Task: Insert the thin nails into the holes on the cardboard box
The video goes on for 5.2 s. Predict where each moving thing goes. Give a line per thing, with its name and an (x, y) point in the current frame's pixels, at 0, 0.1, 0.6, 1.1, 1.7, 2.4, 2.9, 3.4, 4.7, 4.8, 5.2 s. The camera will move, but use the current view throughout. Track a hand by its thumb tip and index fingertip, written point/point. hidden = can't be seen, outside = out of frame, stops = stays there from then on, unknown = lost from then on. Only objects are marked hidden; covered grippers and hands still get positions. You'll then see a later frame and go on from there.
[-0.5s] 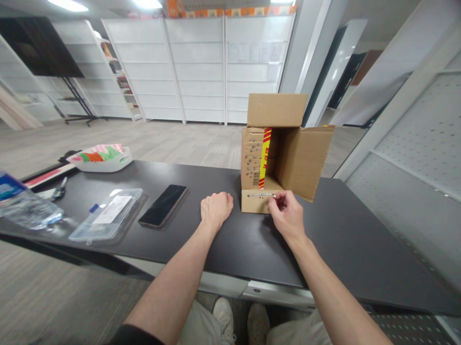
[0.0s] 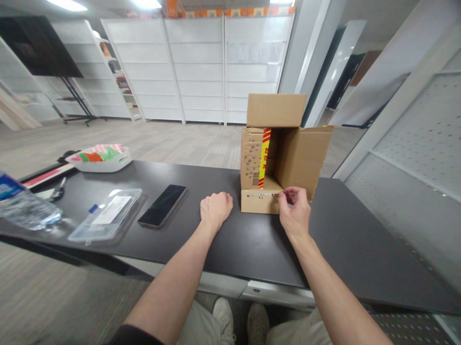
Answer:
right hand: (282, 194)/(286, 192) (283, 194)/(286, 192) (281, 194)/(280, 192) (278, 196)/(275, 194) (277, 198)/(273, 197) (276, 200)/(270, 198) (266, 203)/(261, 193) (261, 203)/(255, 195) (254, 201)/(250, 198) stops

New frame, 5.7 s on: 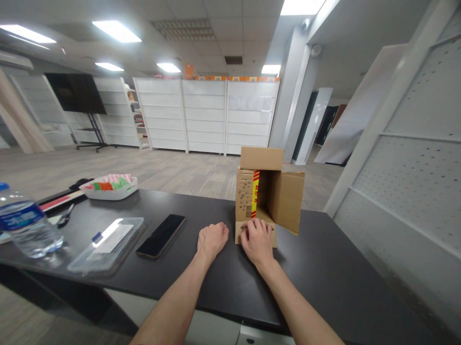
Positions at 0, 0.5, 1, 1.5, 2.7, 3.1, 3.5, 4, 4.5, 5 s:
thin dark nail: hidden hidden hidden hidden (244, 227) (245, 228) (241, 244) (238, 255) stops
right hand: (247, 230)/(245, 229) (245, 227)/(245, 228) (247, 227)/(245, 227) (248, 230)/(245, 228) (248, 228)/(242, 225) (248, 230)/(243, 227) (246, 249)/(238, 245) (244, 259)/(235, 257) (245, 263)/(236, 259) (247, 266)/(236, 260)

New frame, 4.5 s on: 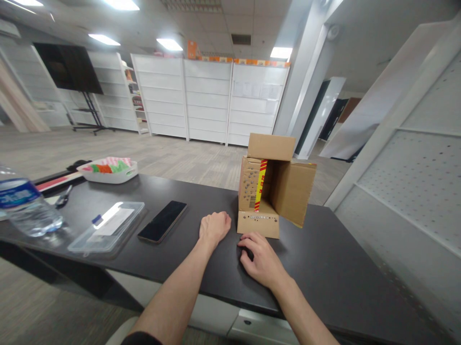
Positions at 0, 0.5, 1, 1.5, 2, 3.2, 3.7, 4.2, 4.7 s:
thin dark nail: hidden hidden hidden hidden hidden (251, 218) (251, 218) (252, 219) (248, 244)
right hand: (246, 252)/(237, 248) (249, 256)/(238, 249) (249, 255)/(237, 248) (247, 253)/(238, 249) (247, 249)/(239, 246) (253, 221)/(252, 219) (252, 220)/(252, 219) (254, 221)/(254, 222) (255, 244)/(254, 246)

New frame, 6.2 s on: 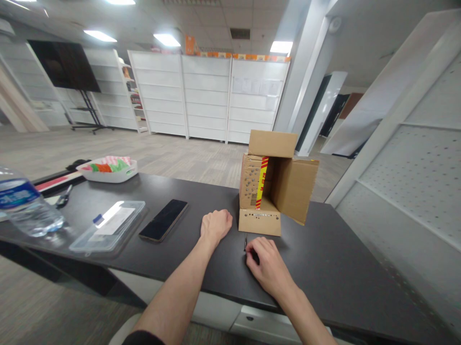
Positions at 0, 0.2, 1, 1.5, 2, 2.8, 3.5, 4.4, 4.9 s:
right hand: (252, 253)/(249, 256) (252, 253)/(249, 256) (251, 251)/(245, 251) (248, 251)/(242, 248) (248, 249)/(242, 249) (249, 250)/(244, 250) (257, 222)/(254, 219) (256, 219)/(254, 216) (257, 218)/(255, 217)

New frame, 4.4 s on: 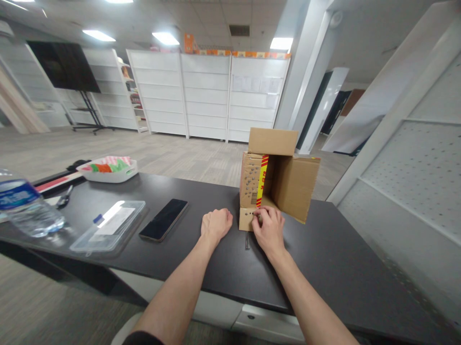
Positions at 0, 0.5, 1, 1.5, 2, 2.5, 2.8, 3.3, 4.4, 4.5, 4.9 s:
thin dark nail: (254, 214) (254, 214) (255, 214) (256, 226) (251, 242) stops
right hand: (257, 218)/(255, 215) (257, 217)/(256, 216) (258, 217)/(257, 216) (260, 230)/(260, 231) (257, 249)/(256, 252) (258, 253)/(255, 255) (258, 253)/(255, 255) (258, 252)/(253, 253) (257, 251)/(251, 247) (257, 249)/(251, 246) (260, 233)/(255, 227)

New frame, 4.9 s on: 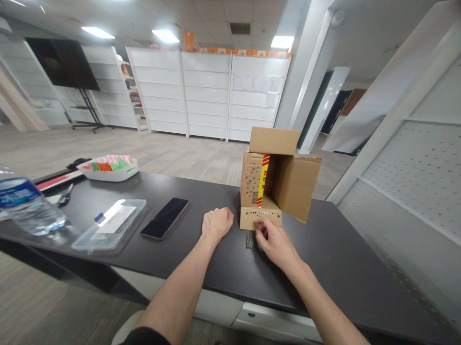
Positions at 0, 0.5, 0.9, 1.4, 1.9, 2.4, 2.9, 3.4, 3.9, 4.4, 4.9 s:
thin dark nail: hidden (258, 213) (257, 213) (258, 213) (258, 226) (252, 240) stops
right hand: (260, 232)/(256, 226) (260, 219)/(257, 213) (259, 217)/(258, 214) (259, 215)/(260, 215) (261, 230)/(261, 232) (258, 248)/(257, 251) (258, 252)/(255, 254) (258, 252)/(254, 254) (257, 249)/(253, 252) (257, 245)/(254, 248) (263, 222)/(260, 215)

